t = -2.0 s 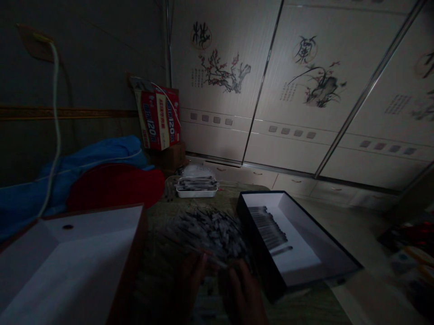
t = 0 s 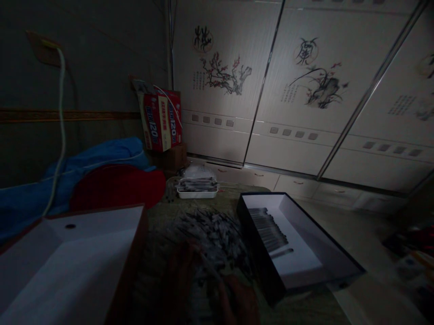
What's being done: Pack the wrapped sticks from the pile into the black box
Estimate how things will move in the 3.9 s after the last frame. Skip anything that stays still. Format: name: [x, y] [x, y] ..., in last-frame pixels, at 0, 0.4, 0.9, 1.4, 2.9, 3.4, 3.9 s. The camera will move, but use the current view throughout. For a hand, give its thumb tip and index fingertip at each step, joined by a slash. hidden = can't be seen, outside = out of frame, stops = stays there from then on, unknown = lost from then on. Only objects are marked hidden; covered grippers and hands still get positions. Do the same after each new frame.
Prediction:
clear wrapped stick with dark tip: [210, 268] [226, 259] [215, 273] [215, 271] [209, 268] [280, 242] [279, 251]
left hand: [193, 244]/[194, 246] [204, 252]/[200, 247] [200, 248]/[200, 249] [196, 244]/[198, 244] [201, 248]/[207, 256] [192, 244]/[199, 245] [192, 243]/[198, 248]
right hand: [222, 285]/[217, 290] [236, 278]/[229, 278] [224, 285]/[219, 284] [224, 285]/[219, 288] unknown

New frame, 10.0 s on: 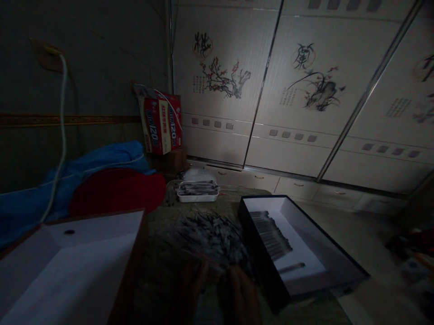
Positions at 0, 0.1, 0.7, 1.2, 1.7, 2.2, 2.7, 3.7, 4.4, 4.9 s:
left hand: [207, 260]/[207, 263] [207, 258]/[207, 262] [209, 261]/[209, 264] [210, 261]/[210, 264] [208, 260]/[207, 263] [208, 260]/[208, 263] [214, 268]/[215, 264] [206, 270]/[215, 267] [210, 267]/[215, 262] [207, 265]/[213, 265]
right hand: [223, 284]/[225, 275] [226, 280]/[226, 271] [225, 288]/[224, 277] [225, 291]/[225, 277] [228, 291]/[226, 274] [227, 284]/[223, 277] [225, 282]/[222, 268] [248, 267]/[244, 258] [236, 285]/[237, 273] [236, 280]/[238, 267]

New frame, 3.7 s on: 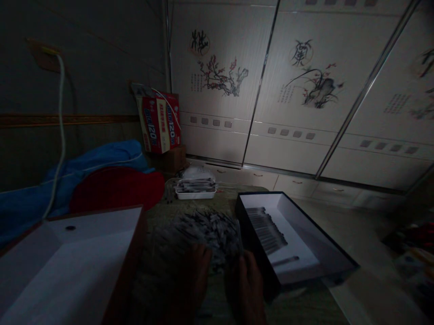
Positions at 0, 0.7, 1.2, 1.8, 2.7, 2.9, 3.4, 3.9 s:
clear wrapped stick with dark tip: hidden hidden hidden hidden hidden [197, 238] [198, 251] [209, 261]
left hand: [202, 263]/[211, 261] [207, 260]/[211, 256] [203, 259]/[210, 259] [206, 264]/[212, 254] [209, 255]/[213, 252] [202, 243]/[202, 240] [192, 237]/[192, 233] [201, 241]/[201, 240]
right hand: [242, 260]/[239, 253] [231, 277]/[233, 266] [231, 273]/[234, 261] [231, 278]/[231, 263] [232, 275]/[232, 263] [233, 275]/[231, 263] [218, 279]/[211, 279] [221, 276]/[214, 279]

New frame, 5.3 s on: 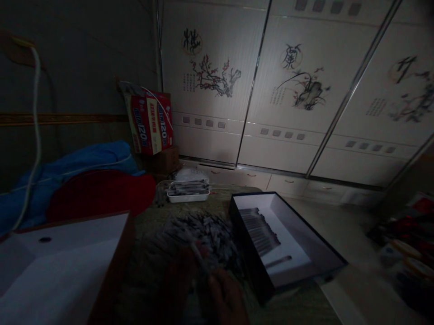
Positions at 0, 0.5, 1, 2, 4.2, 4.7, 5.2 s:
clear wrapped stick with dark tip: [201, 260] [274, 236] [266, 242] [275, 256] stops
clear wrapped stick with dark tip: hidden hidden hidden hidden [210, 285] [202, 285] [183, 269]
left hand: [193, 248]/[200, 249] [181, 247]/[188, 251] [180, 246]/[187, 252] [180, 250]/[186, 255] [196, 288]/[196, 281] [197, 273]/[198, 275] [180, 268]/[183, 273]
right hand: [213, 280]/[211, 275] [292, 236]/[287, 241] [266, 242]/[268, 241] [225, 256]/[219, 255] unknown

